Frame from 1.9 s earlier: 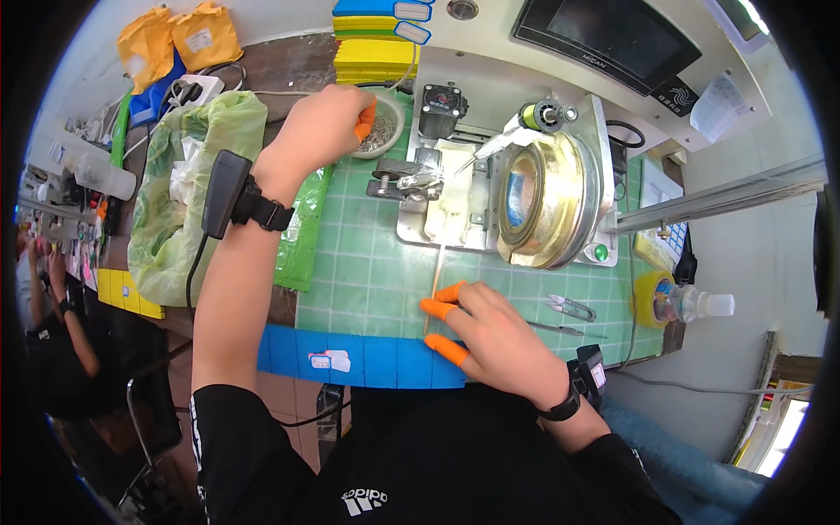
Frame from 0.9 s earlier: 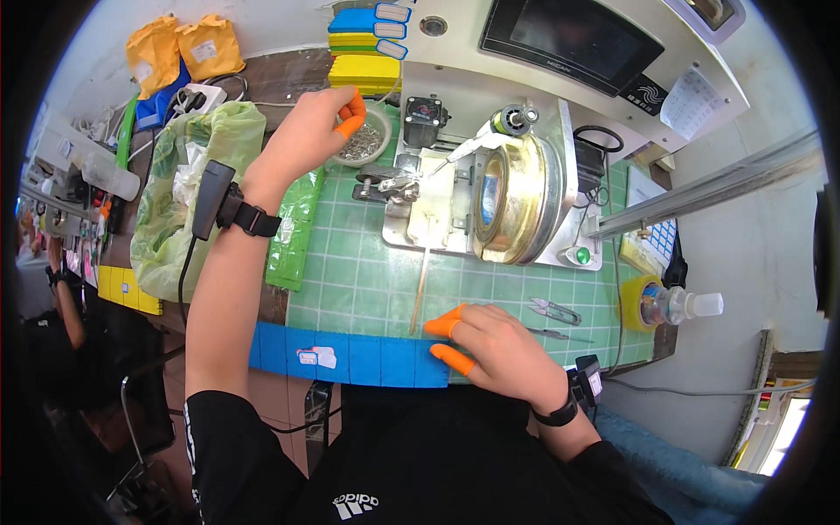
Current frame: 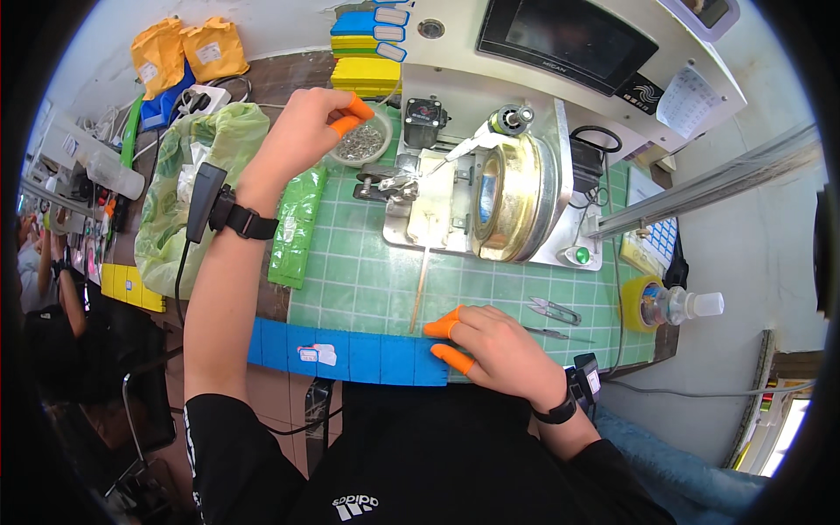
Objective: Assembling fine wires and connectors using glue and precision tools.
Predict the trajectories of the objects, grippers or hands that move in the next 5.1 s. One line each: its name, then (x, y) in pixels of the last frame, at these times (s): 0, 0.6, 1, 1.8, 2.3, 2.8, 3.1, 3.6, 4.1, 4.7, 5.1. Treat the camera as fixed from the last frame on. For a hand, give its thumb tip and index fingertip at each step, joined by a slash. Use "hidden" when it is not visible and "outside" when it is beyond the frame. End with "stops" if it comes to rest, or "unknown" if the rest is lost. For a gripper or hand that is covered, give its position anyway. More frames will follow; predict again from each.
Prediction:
tiny metal connector: hidden hidden hidden hidden hidden hidden hidden hidden (411, 346) (367, 181) (412, 172)
left hand: (352, 124)/(361, 114) (352, 126)/(358, 112) (355, 137)/(364, 125) (348, 127)/(351, 117) (351, 117)/(348, 109) (355, 115)/(349, 109) (334, 142)/(323, 131) (410, 387)/(397, 346) (389, 366)/(396, 354) (350, 198)/(350, 183) (392, 179)/(398, 162)
right hand: (439, 354)/(438, 333) (442, 350)/(440, 332) (441, 350)/(439, 332) (439, 350)/(438, 332) (440, 350)/(439, 332) (441, 351)/(437, 330) (444, 353)/(438, 331) (420, 383)/(416, 363) (422, 357)/(421, 344) (418, 293)/(424, 259) (425, 211)/(437, 182)

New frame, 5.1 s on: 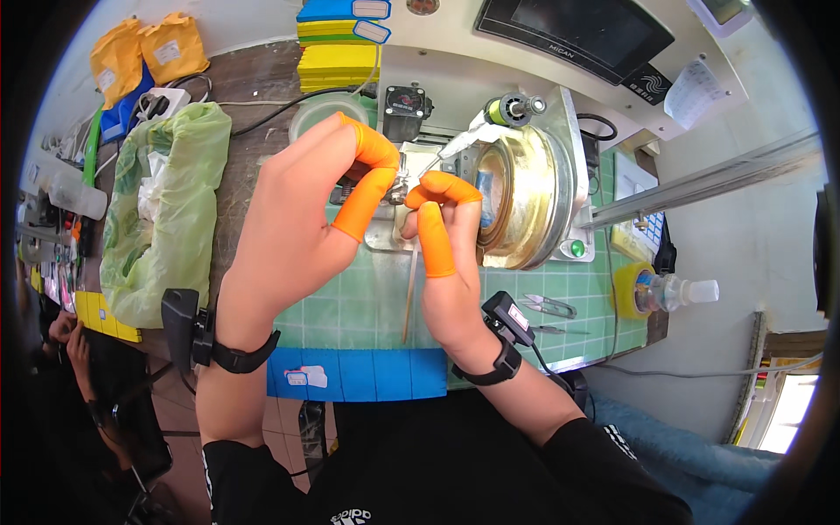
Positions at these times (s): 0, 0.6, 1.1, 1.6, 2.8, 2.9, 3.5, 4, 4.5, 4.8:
tiny metal connector: (398, 171) (394, 166) (406, 181) hidden hidden hidden hidden (405, 177) (403, 188) (404, 176)
left hand: (375, 180)/(381, 161) (376, 174)/(376, 164) (383, 183)/(386, 171) (394, 197)/(388, 170) (398, 201)/(388, 197) (401, 204)/(389, 203) (413, 217)/(401, 211) (382, 199)/(390, 189) (378, 206)/(388, 196) (385, 193)/(388, 185)
right hand: (414, 214)/(423, 179) (411, 206)/(417, 189) (414, 205)/(416, 183) (420, 200)/(422, 173) (448, 172)/(451, 154) (446, 174)/(450, 158) (460, 183)/(459, 171) (410, 182)/(420, 174) (404, 193)/(415, 183) (407, 183)/(415, 171)

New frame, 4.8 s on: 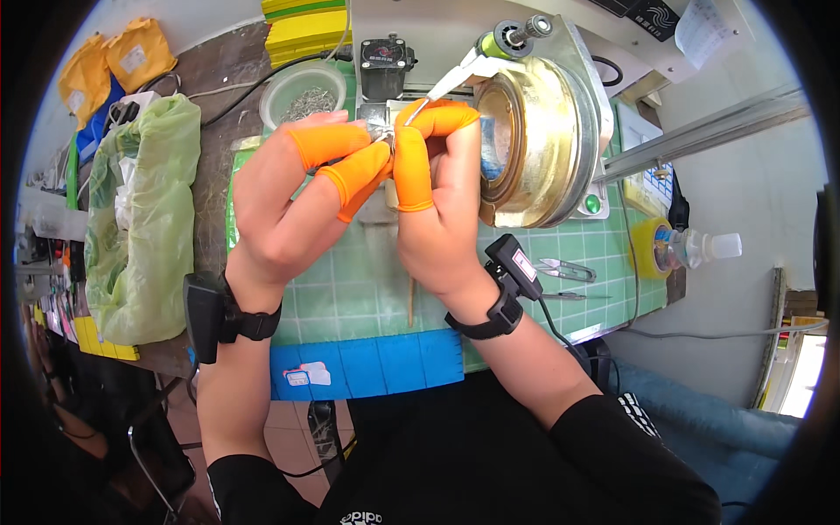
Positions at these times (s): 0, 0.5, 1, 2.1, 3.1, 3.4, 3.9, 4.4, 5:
left hand: (370, 160)/(371, 148) (373, 163)/(369, 154) (369, 174)/(372, 155) (371, 167)/(370, 156) (372, 157)/(371, 145) (370, 159)/(361, 148) (368, 161)/(369, 149) (365, 163)/(373, 151) (303, 213)/(310, 172)
right hand: (394, 144)/(403, 130) (394, 147)/(404, 133) (409, 144)/(402, 134) (394, 146)/(403, 136) (401, 145)/(403, 128) (395, 142)/(402, 126) (399, 141)/(405, 129) (413, 140)/(409, 127) (401, 157)/(392, 142)

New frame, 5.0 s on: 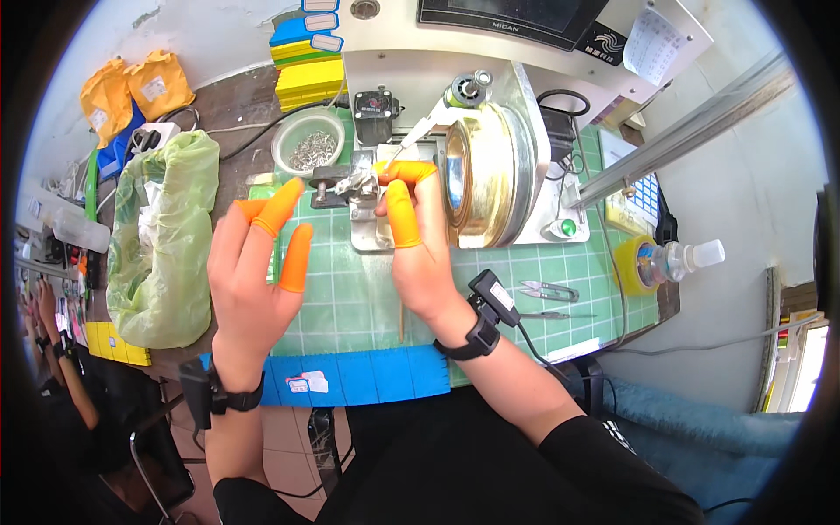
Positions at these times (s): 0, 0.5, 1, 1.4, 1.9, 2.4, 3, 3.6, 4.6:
left hand: (306, 236)/(311, 201) (317, 264)/(330, 227) (360, 322)/(391, 311) (387, 345)/(417, 335) (401, 352)/(417, 322) (419, 361)/(436, 321) (432, 355)/(449, 321) (427, 370)/(444, 333) (510, 356)/(520, 319)
right hand: (387, 189)/(380, 177) (370, 197)/(372, 176) unknown

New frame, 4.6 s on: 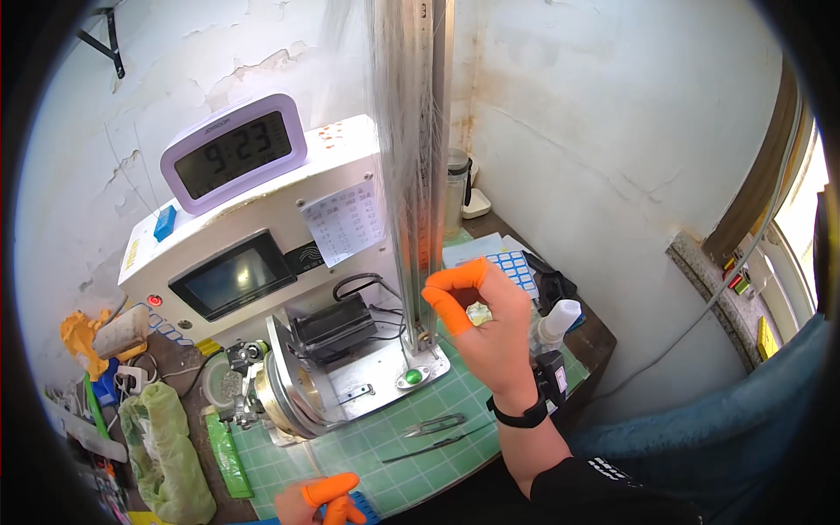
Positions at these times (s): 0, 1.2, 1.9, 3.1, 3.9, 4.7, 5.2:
left hand: (344, 498)/(347, 475) (315, 477)/(336, 463) (361, 482)/(358, 465) (273, 407)/(263, 389) (225, 433)/(221, 419) (242, 425)/(234, 414) (242, 418)/(232, 403)
right hand: (429, 299)/(440, 289) (398, 510)/(407, 497) outside (322, 383)/(314, 377) (359, 377)/(352, 364) (398, 344)/(394, 337) (472, 306)/(461, 295)

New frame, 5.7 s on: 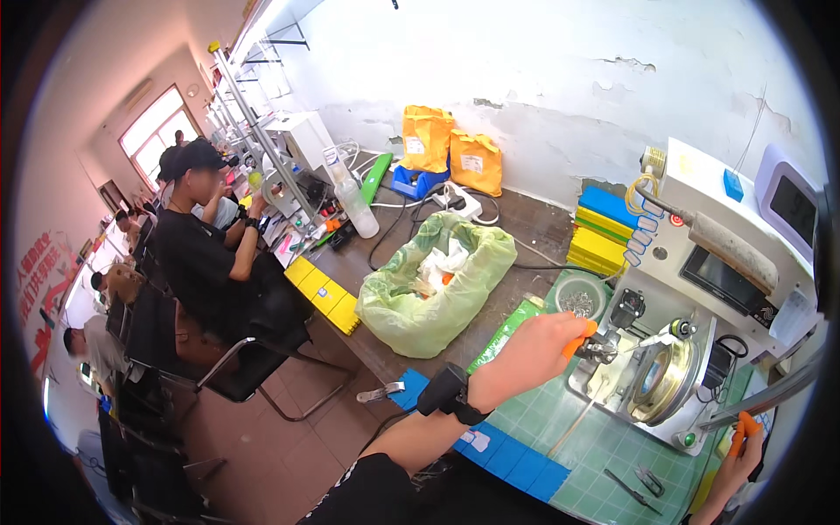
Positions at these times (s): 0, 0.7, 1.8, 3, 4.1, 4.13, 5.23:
left hand: (578, 342)/(591, 327) (547, 320)/(564, 305) (595, 360)/(599, 346) (621, 332)/(634, 326) (619, 340)/(629, 334) (621, 336)/(631, 328) (560, 429)/(567, 423)
right hand: (746, 432)/(747, 421) (727, 436)/(731, 431) (550, 444)/(557, 438) (620, 340)/(621, 329) (623, 337)/(621, 330) (621, 338)/(619, 331) (588, 412)/(600, 382)

